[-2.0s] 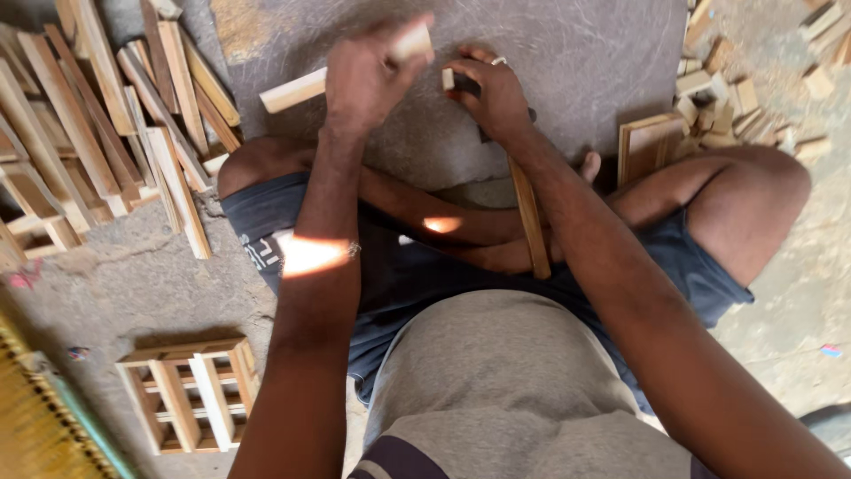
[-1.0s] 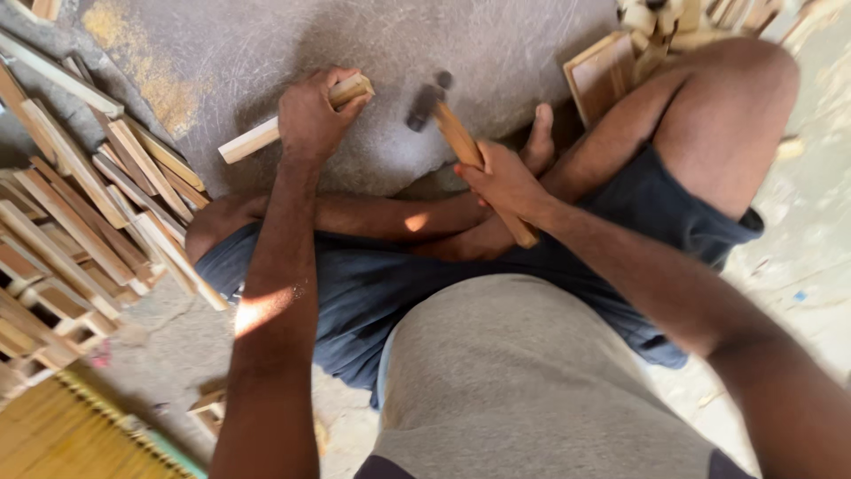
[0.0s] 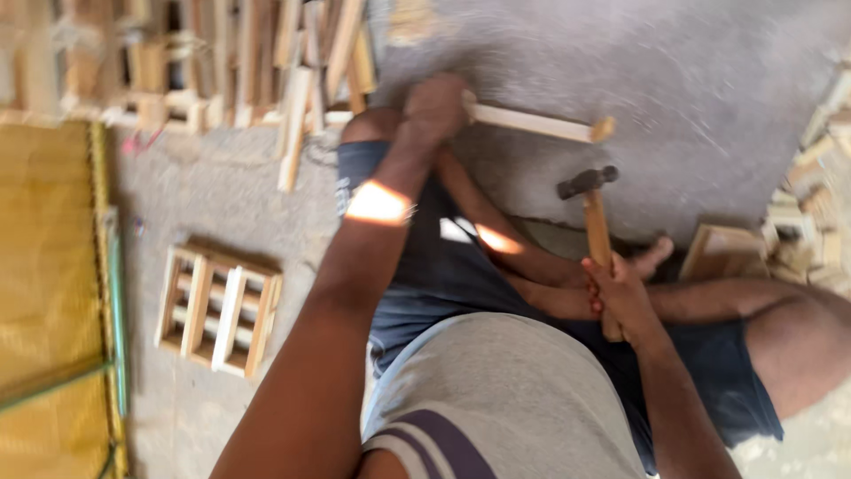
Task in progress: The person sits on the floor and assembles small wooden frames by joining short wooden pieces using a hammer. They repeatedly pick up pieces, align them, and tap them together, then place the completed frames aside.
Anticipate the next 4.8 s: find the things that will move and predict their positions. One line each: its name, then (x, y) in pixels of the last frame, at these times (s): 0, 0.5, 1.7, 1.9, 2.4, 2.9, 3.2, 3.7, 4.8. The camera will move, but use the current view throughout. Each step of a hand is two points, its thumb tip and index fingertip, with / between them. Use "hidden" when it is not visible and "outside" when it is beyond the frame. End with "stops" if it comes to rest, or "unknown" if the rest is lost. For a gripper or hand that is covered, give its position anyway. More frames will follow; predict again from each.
hammer with wooden handle: (598, 246) (595, 239) (651, 256) (651, 256) (613, 222) (662, 176) (694, 179) (699, 138) (699, 184)
long wooden strip: (536, 124) (527, 121) (527, 121) (527, 121) (522, 110) (520, 113) (527, 110) (527, 108) (524, 100)
long pale wooden strip: (295, 129) (295, 129) (580, 190) (518, 86) (525, 102) (524, 104) (529, 102) (528, 100) (527, 94)
left hand: (468, 102)/(474, 89) (309, 165)/(283, 150) (644, 212)/(645, 191) (603, 113)/(601, 83) (584, 126)/(592, 96) (582, 122)/(587, 98) (585, 124)/(591, 101) (591, 129)/(615, 62) (578, 118)/(586, 91)
right hand: (586, 262)/(593, 272) (581, 250)/(588, 260) (663, 248)/(685, 232) (667, 222)/(682, 202) (568, 229)/(588, 212) (609, 187)/(622, 168) (631, 184)/(655, 159) (642, 184)/(662, 174) (632, 194)/(626, 199)

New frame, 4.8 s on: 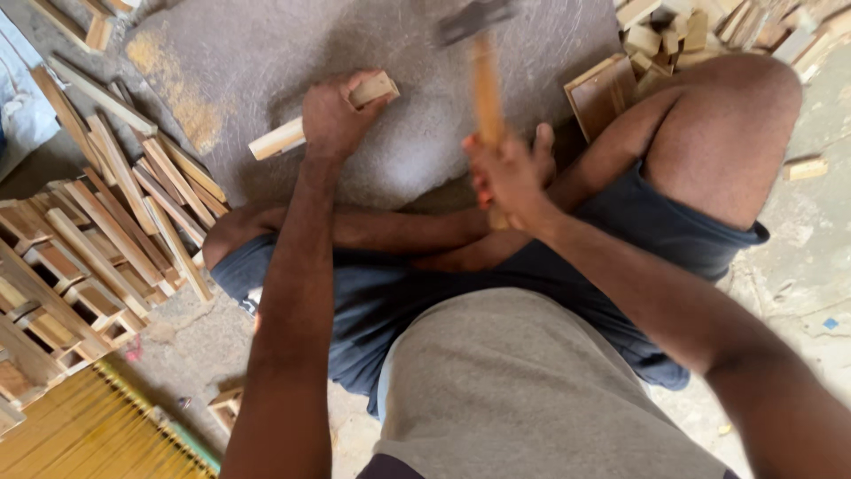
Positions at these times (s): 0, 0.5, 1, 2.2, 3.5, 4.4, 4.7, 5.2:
hammer with wooden handle: (488, 106) (446, 132) (453, 113) (484, 182) (499, 190) stops
long wooden strip: (324, 124) (315, 121) (317, 118) (237, 388) outside stops
long pale wooden strip: (322, 117) (311, 116) (312, 112) (245, 371) (266, 472) stops
long tan wooden strip: hidden hidden hidden hidden (186, 233) (251, 159) (310, 129) (314, 143)
left hand: (386, 98)/(374, 71) (380, 99)/(370, 70) (378, 96)/(370, 70) (233, 376)/(234, 370) (230, 246)/(205, 255) (209, 146)/(229, 124) (278, 110)/(301, 102) (285, 115)/(308, 108)
right hand: (464, 141)/(472, 143) (439, 158)/(445, 164) (446, 155)/(452, 150) (485, 199)/(507, 174) (517, 176)/(525, 141) (482, 186)/(482, 153) (622, 80)/(623, 55) outside

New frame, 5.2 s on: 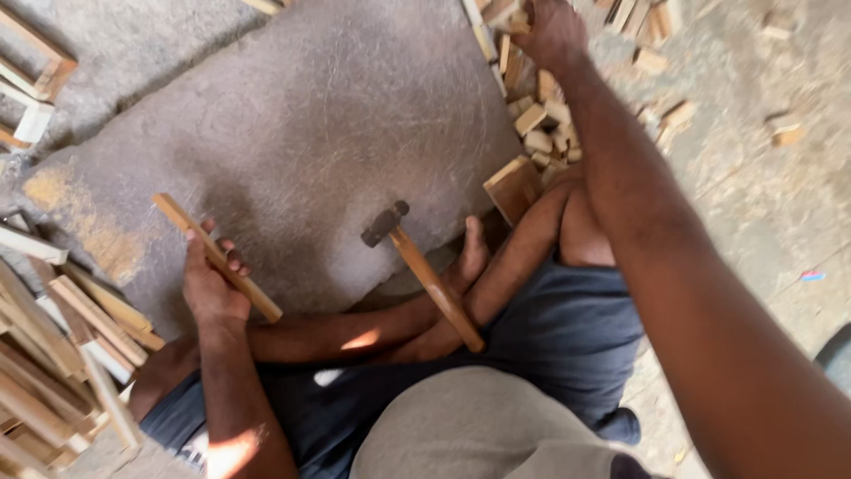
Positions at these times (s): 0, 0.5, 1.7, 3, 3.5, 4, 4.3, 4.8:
hammer with wooden handle: (425, 273) (425, 273) (425, 273) (352, 234) (410, 296) stops
long tan wooden strip: (218, 258) (215, 250) (210, 280) (212, 289) (291, 237) (286, 238) (297, 243) (166, 261)
small wooden block: (521, 23) (473, 73) (293, 224) (283, 238) (223, 259) (218, 258) (233, 260) (260, 290)
small wooden block: hidden hidden hidden hidden hidden hidden (459, 104) (351, 229)
left hand: (184, 237)/(208, 225) (172, 233)/(193, 208) (271, 259)/(252, 234) (265, 258)/(245, 241) (230, 269)/(217, 275) (229, 258)/(206, 260) (310, 247)/(290, 224) (132, 262)/(108, 236)
right hand: (513, 38)/(531, 2) (478, 98)/(446, 90) (285, 252)/(268, 234) (371, 282)/(381, 268) (501, 100)/(511, 93) unknown

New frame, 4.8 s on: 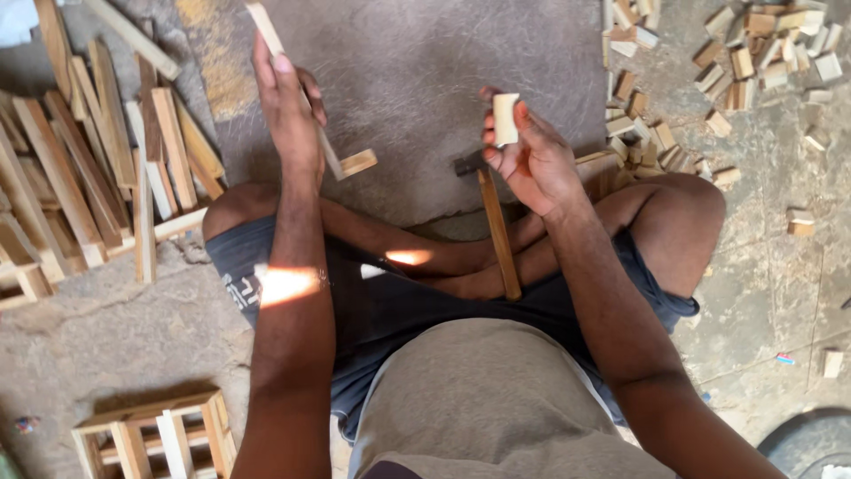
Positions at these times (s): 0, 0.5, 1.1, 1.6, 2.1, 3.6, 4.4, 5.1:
hammer with wooden handle: (496, 224) (496, 224) (496, 224) (496, 224) (534, 169) (481, 207) (494, 228) (494, 228)
long tan wooden strip: (295, 90) (323, 105) (333, 139) (336, 137) (334, 134) (375, 147) stops
small wooden block: (356, 164) (384, 166) (252, 152) hidden hidden (307, 141) hidden hidden
small wooden block: (505, 118) (447, 125) (415, 131) (418, 129) (414, 128) (433, 130) stops
long pale wooden strip: hidden hidden hidden hidden hidden (131, 98) (415, 156) (357, 139)
left hand: (288, 65)/(269, 33) (294, 59)/(301, 38) (404, 142)/(400, 114) (404, 139)/(402, 114) (405, 138)/(402, 91) (158, 123)/(146, 126) (335, 139)/(346, 123) (437, 132)/(433, 98)
right hand: (525, 104)/(492, 93) (441, 138)/(440, 115) (407, 139)/(406, 119) (430, 161)/(447, 120) (507, 197)/(512, 172) (472, 222)/(486, 203) (497, 208)/(504, 176) (534, 175)/(545, 145)

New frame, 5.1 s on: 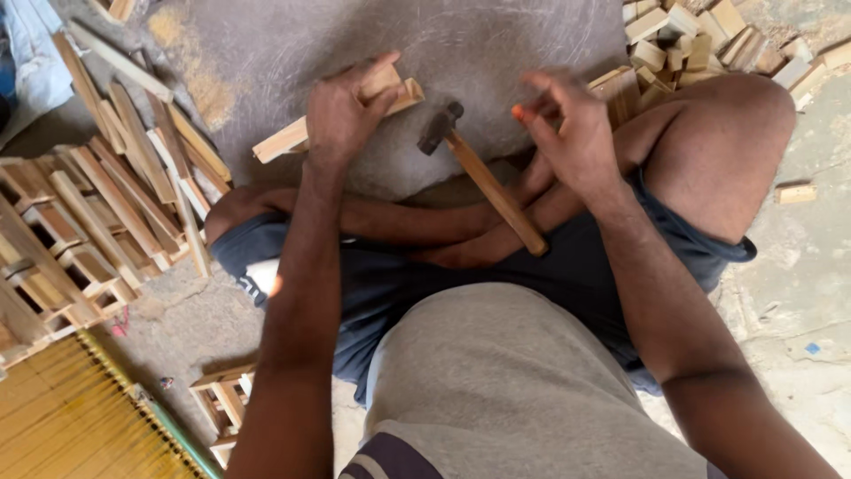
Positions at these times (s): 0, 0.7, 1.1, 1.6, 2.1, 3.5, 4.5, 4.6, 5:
hammer with wooden handle: (481, 180) (478, 172) (537, 117) (503, 98) (511, 100) (484, 111) (502, 187) (481, 178) (481, 178)
long tan wooden strip: (348, 128) (353, 127) (355, 119) (335, 123) (355, 95) (345, 97) (396, 139) (422, 136) (269, 273)
long pale wooden strip: (328, 117) (346, 121) (351, 113) (334, 115) (352, 86) (341, 92) (413, 134) (461, 134) (275, 258)
left hand: (411, 89)/(400, 53) (416, 105)/(404, 80) (420, 100)/(406, 79) (398, 83)/(404, 58) (352, 91)/(326, 46) (411, 84)/(392, 68) (404, 88)/(403, 72) (370, 77)/(377, 44) (225, 304)/(211, 267)
right hand: (514, 118)/(521, 80) (469, 184)/(479, 175) (501, 171)/(515, 129) (500, 152)/(515, 132) (496, 125)/(508, 133) (483, 128)/(493, 97) (484, 179)/(491, 125) (475, 203)/(467, 157) (387, 289)/(370, 255)

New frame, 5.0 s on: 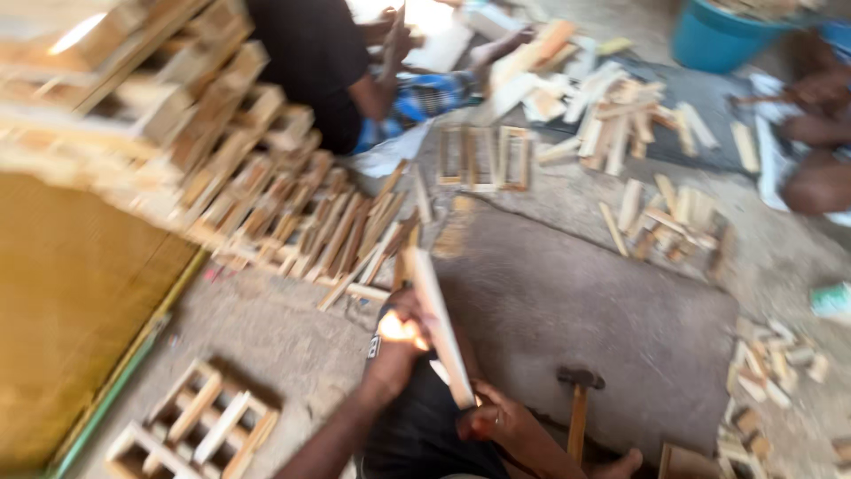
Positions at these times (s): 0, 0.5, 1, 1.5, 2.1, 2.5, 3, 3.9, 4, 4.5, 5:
long tan wooden strip: (425, 330) (222, 387) (206, 401) (226, 398) stops
long pale wooden strip: (441, 327) (239, 367) (222, 388) (236, 387) stops
long yellowish wooden strip: hidden (351, 268) (351, 268) (376, 262) (463, 236) (525, 263) (535, 278) (511, 273) (507, 267) (529, 259) (514, 289)
small wooden block: hidden hidden hidden hidden hidden hidden hidden (654, 339) (607, 326) (555, 321) (550, 319)
left hand: (427, 319)/(433, 296) (241, 363)/(193, 383) (222, 384)/(182, 386) (372, 285)/(362, 281) (454, 246)/(477, 241) (524, 274)/(526, 264) (526, 271)/(530, 276) (500, 248)/(510, 253) (498, 243)/(508, 247) (541, 270)/(542, 261) (544, 324)/(553, 304)
right hand: (485, 417)/(477, 387) (513, 407)/(510, 393) (517, 413)/(514, 401) (546, 427)/(546, 410) (571, 415)/(580, 404) (580, 412)/(588, 402) (752, 442)/(743, 418) (658, 346)/(656, 326) (604, 334)/(613, 316) (548, 333)/(558, 317) (543, 322)/(551, 311)

